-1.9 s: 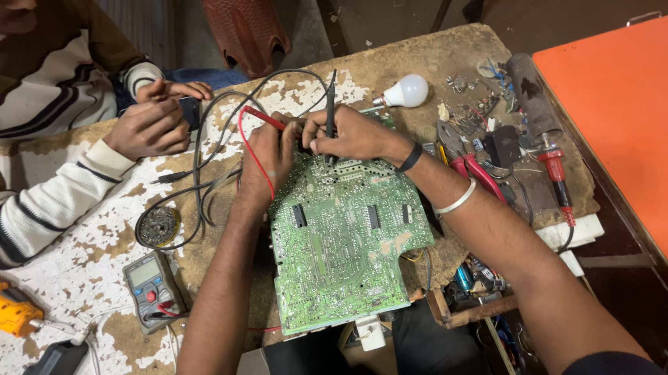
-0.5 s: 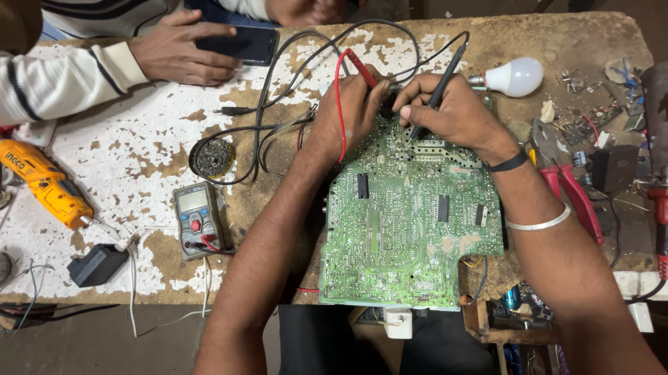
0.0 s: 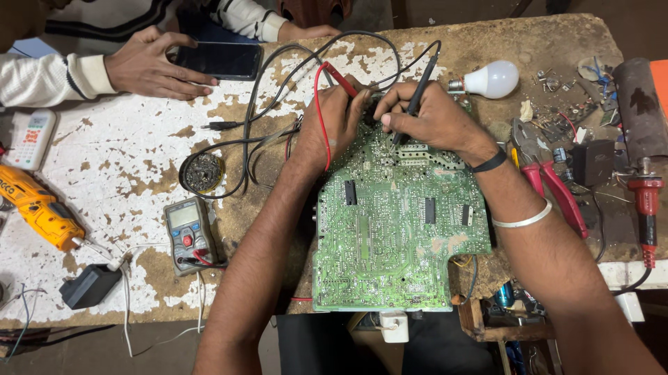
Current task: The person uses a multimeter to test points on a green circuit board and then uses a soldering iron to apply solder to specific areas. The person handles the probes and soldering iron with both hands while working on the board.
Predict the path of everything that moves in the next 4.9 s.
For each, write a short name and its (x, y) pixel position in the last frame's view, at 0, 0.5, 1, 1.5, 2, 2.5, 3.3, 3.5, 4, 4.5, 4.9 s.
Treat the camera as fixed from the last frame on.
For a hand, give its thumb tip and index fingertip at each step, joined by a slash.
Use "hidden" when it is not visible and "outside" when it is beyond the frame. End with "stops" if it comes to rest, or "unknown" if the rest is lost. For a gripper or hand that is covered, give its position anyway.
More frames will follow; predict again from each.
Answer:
right hand: (384, 120)/(381, 117) (383, 121)/(380, 118) (378, 131)/(380, 123) (380, 134)/(383, 126) (380, 137)/(382, 128) (380, 130)/(385, 123) stops

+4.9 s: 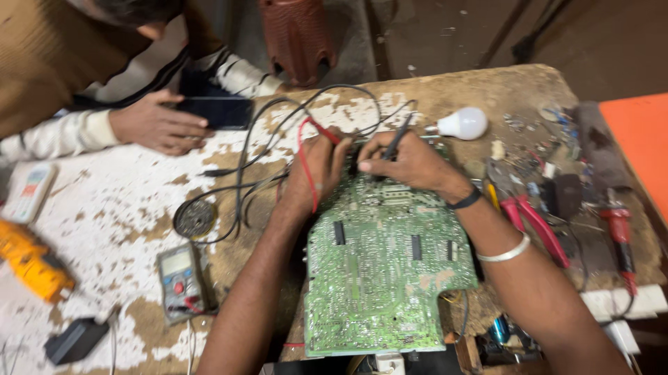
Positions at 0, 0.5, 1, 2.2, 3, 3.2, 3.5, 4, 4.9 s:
red multimeter probe: (325, 132) (333, 130) (331, 130) (338, 129) (332, 132) (330, 133) (331, 135) (329, 134) (286, 116)
left hand: (345, 145)/(342, 144) (346, 147)/(340, 145) (346, 144)/(340, 143) (356, 145)/(348, 148) (349, 144)/(344, 143) (348, 145)/(341, 149) (350, 146)/(343, 151) (349, 146)/(341, 151) (267, 121)/(270, 80)
right hand: (364, 166)/(365, 163) (367, 167)/(367, 163) (367, 169)/(368, 163) (372, 164)/(374, 154) (368, 165)/(368, 156) (366, 165)/(366, 158) (367, 166)/(367, 159) (363, 164)/(365, 158) (363, 147)/(363, 147)

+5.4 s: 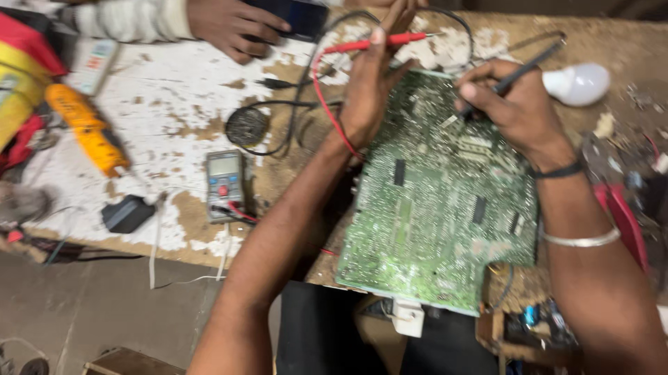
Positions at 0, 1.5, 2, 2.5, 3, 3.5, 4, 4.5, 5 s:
red multimeter probe: (384, 41) (389, 65) (375, 62) (382, 59) (393, 61) (371, 68) (320, 77) (318, 85) (341, 98)
black multimeter probe: (509, 79) (487, 94) (492, 97) (492, 100) (490, 103) (482, 88) (375, 98) (373, 83) (400, 94)
left hand: (376, 37)/(404, 12) (409, 78)/(419, 85) (387, 68)/(400, 82) (393, 70)/(402, 81) (398, 88)/(406, 91) (388, 80)/(392, 91) (353, 49)/(370, 70) (332, 53)/(363, 64) (363, 66)/(386, 36)
right hand: (465, 88)/(461, 86) (439, 110)/(442, 102) (444, 111)/(446, 104) (444, 112)/(447, 105) (444, 120)/(444, 115) (449, 102)/(441, 100) (390, 144)/(397, 96) outside outside

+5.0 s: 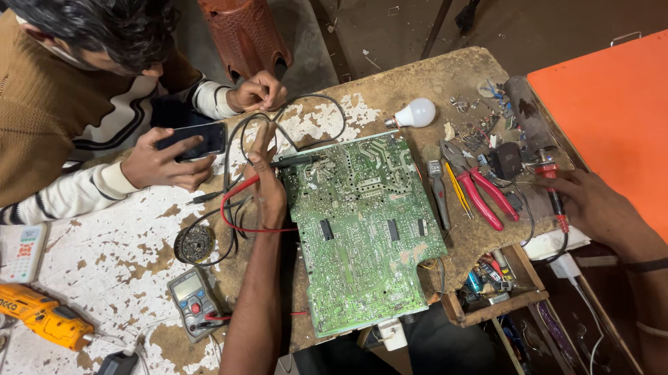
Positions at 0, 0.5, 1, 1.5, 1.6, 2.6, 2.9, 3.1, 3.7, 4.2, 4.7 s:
red multimeter probe: (246, 183) (235, 192) (224, 185) (232, 174) (239, 180) (247, 182) stops
black multimeter probe: (292, 161) (275, 164) (258, 148) (268, 136) (268, 137) (257, 147) (259, 146) stops
red and black soldering iron: (550, 183) (598, 219) (654, 234) (595, 230) (597, 227) (264, 171) (273, 172) (275, 171) (288, 182) (280, 180) (282, 182)
left hand: (251, 156)/(263, 123) (237, 159)/(241, 123) (224, 148)/(213, 124) (242, 143)/(248, 115) (245, 143)/(253, 118) (240, 153)/(252, 128) (240, 154)/(251, 126) (241, 153)/(252, 127) stops
right hand: (568, 203)/(543, 180) (587, 233)/(579, 209) (645, 248)/(652, 247) (602, 255)/(608, 243) (608, 249)/(607, 239) (352, 191)/(351, 177) (359, 197)/(353, 183) (360, 199)/(353, 183) (362, 199)/(359, 187) (360, 201)/(352, 185) (364, 203)/(359, 187)

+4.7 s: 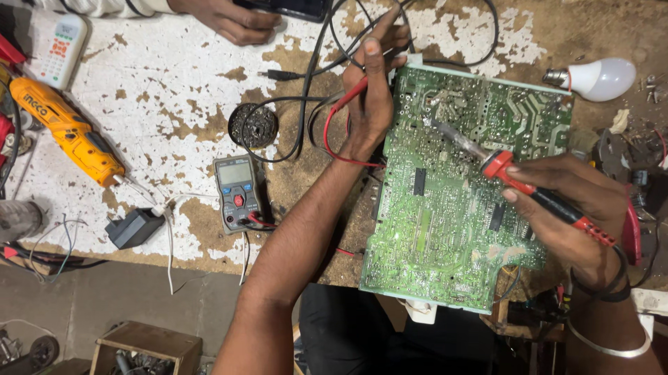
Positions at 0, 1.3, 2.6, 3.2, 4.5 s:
red multimeter probe: (353, 93) (353, 94) (330, 86) (335, 86) (356, 85)
black multimeter probe: (392, 54) (392, 56) (391, 47) (402, 69) (496, 101)
red and black soldering iron: (517, 180) (510, 191) outside outside outside
green circuit board: (461, 185) (461, 185) (461, 185) (461, 185) (445, 198)
left hand: (368, 51)/(390, 18) (370, 54)/(394, 21) (348, 43)/(368, 3) (358, 42)/(421, 47) (401, 49)/(388, 68)
right hand: (505, 191)/(511, 170) (502, 208)/(506, 184) outside outside (479, 107)/(468, 95)

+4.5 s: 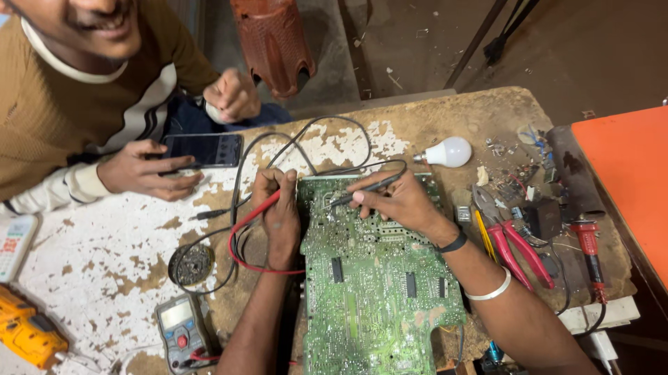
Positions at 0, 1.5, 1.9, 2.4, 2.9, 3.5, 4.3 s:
red multimeter probe: (264, 205) (277, 195) stops
black multimeter probe: (371, 189) (382, 171) (388, 167) (391, 171) (383, 173) (389, 185) (389, 187)
left hand: (290, 173)/(287, 187) (298, 182)/(315, 167) (296, 188)/(314, 163) (299, 187)/(315, 170) (297, 187)/(309, 172) (294, 191)/(306, 177) (298, 186)/(312, 175)
right hand: (360, 196)/(352, 190) (364, 178)/(359, 176) (372, 170)/(371, 173) (374, 172)/(372, 175) (367, 180)/(364, 179) (369, 189)/(364, 184) (364, 196)/(361, 193)

